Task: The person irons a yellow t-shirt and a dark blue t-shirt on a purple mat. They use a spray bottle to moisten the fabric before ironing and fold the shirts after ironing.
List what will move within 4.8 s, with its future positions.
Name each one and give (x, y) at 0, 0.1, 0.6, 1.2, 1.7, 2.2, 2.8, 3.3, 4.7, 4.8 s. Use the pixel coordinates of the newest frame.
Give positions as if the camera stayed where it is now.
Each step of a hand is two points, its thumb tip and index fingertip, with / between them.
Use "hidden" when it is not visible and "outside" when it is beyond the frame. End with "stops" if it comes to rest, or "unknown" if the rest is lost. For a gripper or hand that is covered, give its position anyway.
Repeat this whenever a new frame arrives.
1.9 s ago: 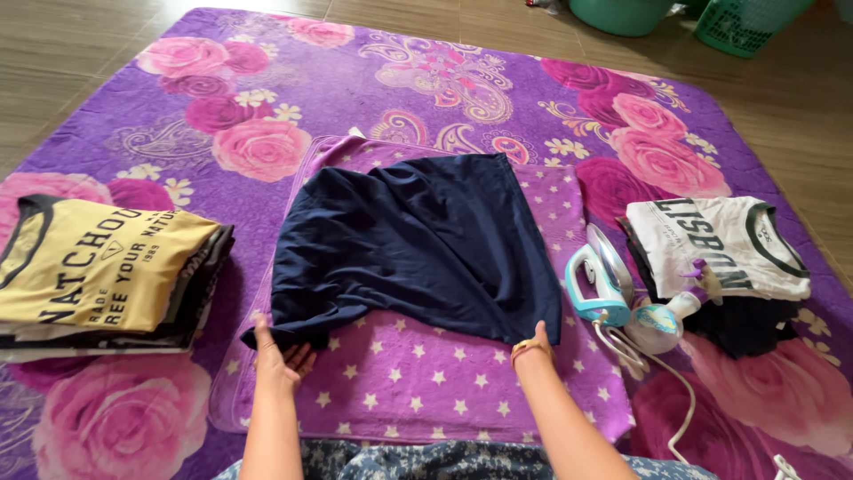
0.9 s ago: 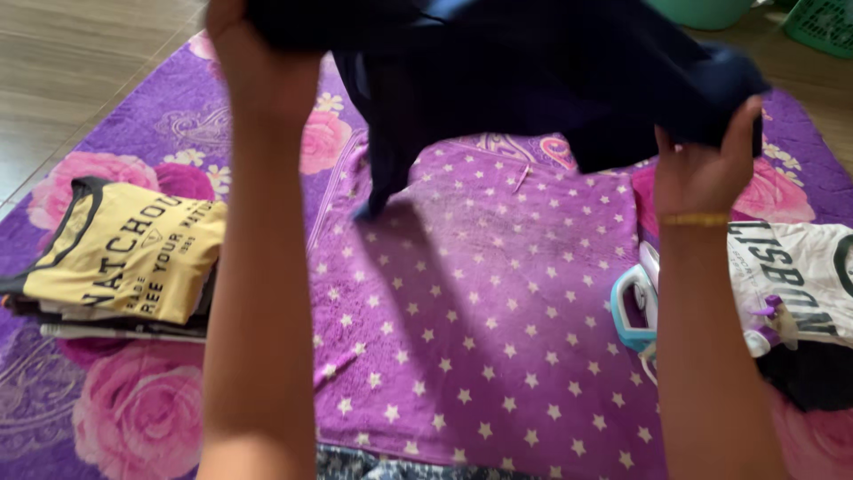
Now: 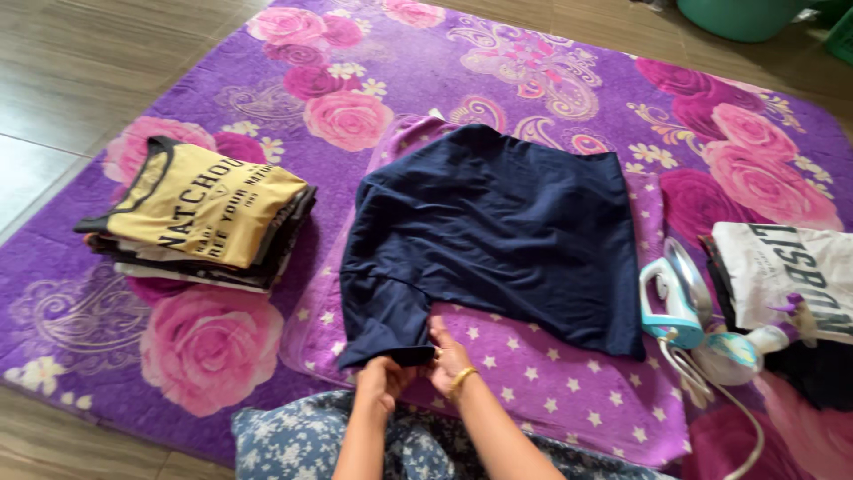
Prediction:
dark blue t-shirt: (493, 237) (491, 239) (479, 235) (473, 234) (475, 233) (481, 242) (480, 230) (480, 238) (490, 226) (494, 224)
left hand: (387, 352)/(385, 355) (375, 349)/(369, 359) (351, 282)/(331, 286) (355, 270)/(336, 258) (384, 309)/(370, 286) (349, 348)/(347, 327) (404, 325)/(397, 296) (401, 319)/(387, 287) (529, 327)/(533, 306) (545, 329)/(548, 309)
right hand: (440, 323)/(430, 328) (419, 336)/(424, 332) (431, 335)/(438, 336) (433, 296)/(452, 294) (435, 340)/(444, 340) (434, 361)/(439, 356) (408, 348)/(415, 319) (423, 337)/(433, 311) (747, 325)/(748, 327) (764, 329)/(763, 332)

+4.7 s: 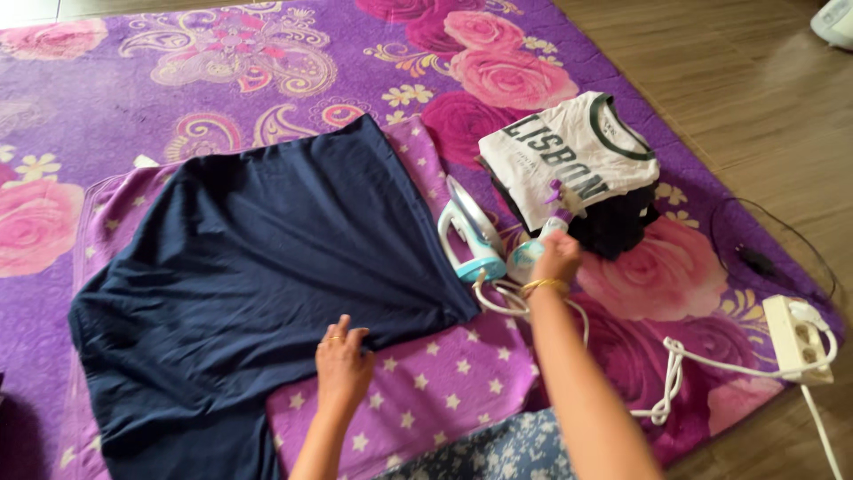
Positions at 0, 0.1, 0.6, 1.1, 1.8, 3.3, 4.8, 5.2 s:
dark blue t-shirt: (267, 273) (270, 268) (286, 288) (259, 334) (236, 354) (258, 320) (275, 313) (263, 283)
clear spray bottle with purple nozzle: (536, 247) (536, 247) (558, 243) (378, 396) outside outside (403, 396) (479, 323)
left hand: (365, 353)/(360, 328) (381, 346)/(375, 322) (307, 366)/(301, 350) (232, 472)/(223, 452) outside/(181, 463) (186, 459)/(182, 445) (193, 472)/outside (316, 389)/(309, 365)
right hand: (550, 236)/(552, 237) (567, 228)/(568, 229) (568, 207)/(586, 210) (359, 365)/(374, 340) outside outside (387, 323)/(394, 314) (470, 292)/(486, 270)

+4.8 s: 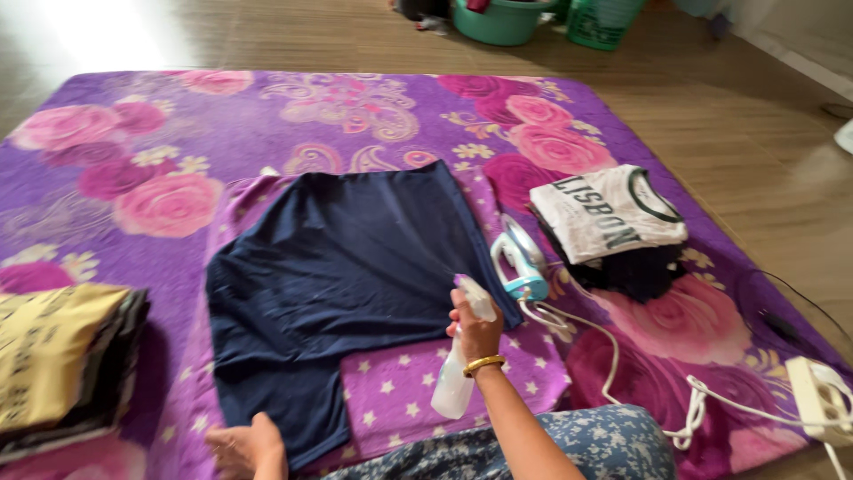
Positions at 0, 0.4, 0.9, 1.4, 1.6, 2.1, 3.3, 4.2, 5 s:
dark blue t-shirt: (353, 287) (360, 251) (360, 251) (360, 251) (360, 251) (348, 274) (332, 279) (336, 301) (327, 294)
clear spray bottle with purple nozzle: (461, 353) (530, 300) (585, 256) (565, 254) stops
white and turquoise iron: (520, 263) (520, 263) (520, 263) (520, 263) (517, 261) (534, 255) (243, 408) (297, 433) (262, 438)
left hand: (258, 418)/(220, 427) (376, 358)/(373, 336) (406, 357)/(406, 326) (403, 360)/(404, 331) (358, 355)/(357, 339) (221, 381)/(207, 371) (207, 341)/(200, 340) (232, 428)/(225, 423) (229, 430)/(219, 426)
right hand: (457, 290)/(459, 289) (526, 271)/(538, 260) (599, 238)/(604, 233) (485, 269)/(481, 269) (489, 263)/(492, 270) (520, 233)/(532, 224) (269, 389)/(260, 365) (309, 407)/(303, 380) (277, 410)/(271, 381)

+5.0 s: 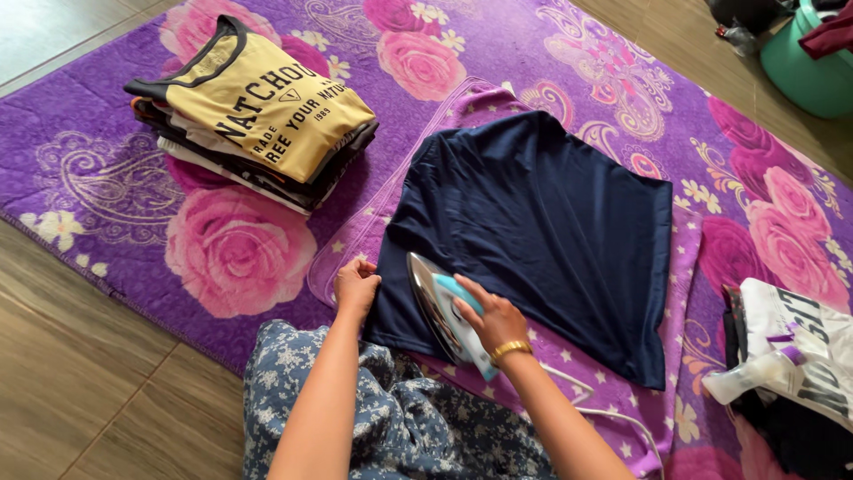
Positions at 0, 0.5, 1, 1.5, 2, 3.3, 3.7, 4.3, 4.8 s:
dark blue t-shirt: (522, 240) (541, 247) (538, 230) (535, 229) (543, 232) (541, 232) (539, 232) (540, 227) (533, 237)
white and turquoise iron: (449, 315) (448, 295) (432, 332) (431, 328) (444, 278) (714, 460) (703, 459) (699, 430) (699, 430)
left hand: (379, 278)/(374, 270) (390, 276)/(384, 271) (384, 243)/(380, 239) (380, 246)/(378, 245) (365, 229)/(374, 238) (411, 280)/(393, 260) (390, 263)/(368, 247) (380, 201)/(369, 214) (375, 232)/(364, 224)
right hand: (455, 301)/(458, 275) (451, 281)/(455, 258) (446, 344)/(432, 318) (442, 339)/(429, 313) (443, 274)/(446, 249) (706, 439)/(714, 419) (646, 424)/(652, 411) (622, 345)/(621, 346) (606, 366)/(603, 370)

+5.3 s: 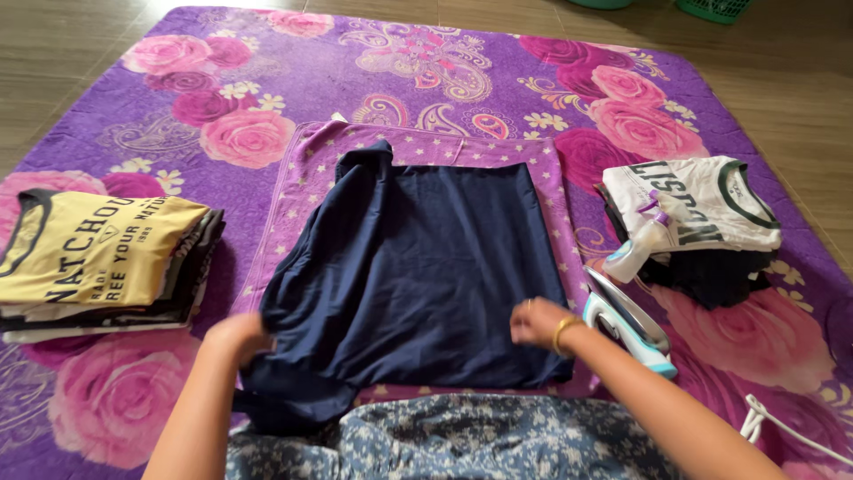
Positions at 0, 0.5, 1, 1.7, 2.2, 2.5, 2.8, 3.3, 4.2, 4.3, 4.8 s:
dark blue t-shirt: (420, 280) (441, 279) (430, 271) (424, 266) (418, 262) (435, 253) (427, 246) (415, 251) (414, 279) stops
left hand: (271, 346)/(263, 340) (322, 226)/(304, 229) (309, 203)/(311, 202) (279, 225)/(265, 232) (261, 256)/(242, 249) (281, 283)/(262, 293) (279, 295)/(265, 302) (273, 290)/(262, 279) (478, 368)/(477, 364) (477, 371)/(476, 368) (461, 382)/(462, 356)
right hand: (521, 333)/(520, 327) (545, 229)/(563, 223) (544, 200)/(539, 204) (511, 207)/(517, 185) (420, 235)/(427, 212) (314, 233)/(306, 216) (276, 245)/(259, 233) (312, 250)/(293, 231) (576, 324)/(576, 325) (579, 329)/(581, 331) (566, 342)/(572, 343)

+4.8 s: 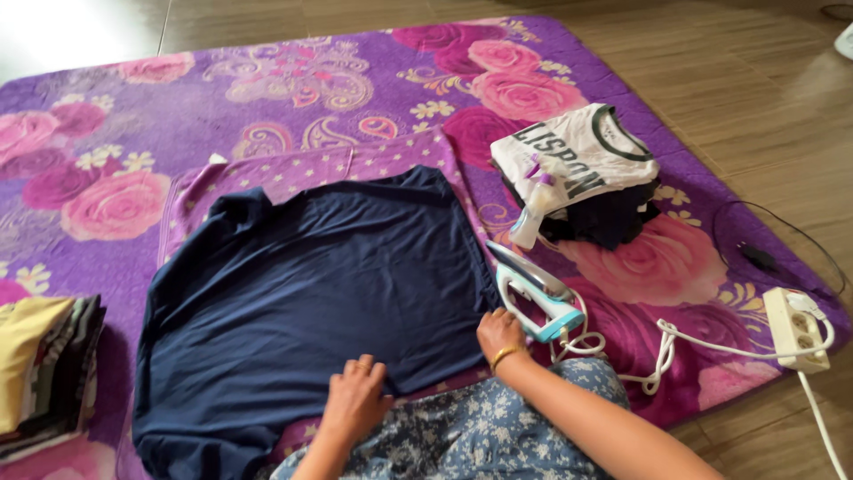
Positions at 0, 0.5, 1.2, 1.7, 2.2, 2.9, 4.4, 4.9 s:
dark blue t-shirt: (323, 307) (328, 304) (294, 320) (287, 317) (280, 321) (290, 310) (310, 293) (314, 289)
white and turquoise iron: (536, 293) (540, 298) (391, 325) (296, 420) (286, 421) (446, 312) (424, 352) (404, 374)
left hand: (386, 403)/(380, 376) (275, 426)/(273, 410) (256, 432)/(250, 419) (248, 436)/(246, 431) (253, 436)/(237, 427) (251, 439)/(242, 431) (275, 377)/(271, 385) (279, 389)/(272, 395)
right hand: (492, 324)/(498, 323) (510, 310)/(514, 313) (403, 300)/(417, 275) (326, 392)/(350, 363) (315, 399)/(342, 370) (444, 287)/(473, 283) (422, 344)/(450, 329) (416, 362)/(439, 340)

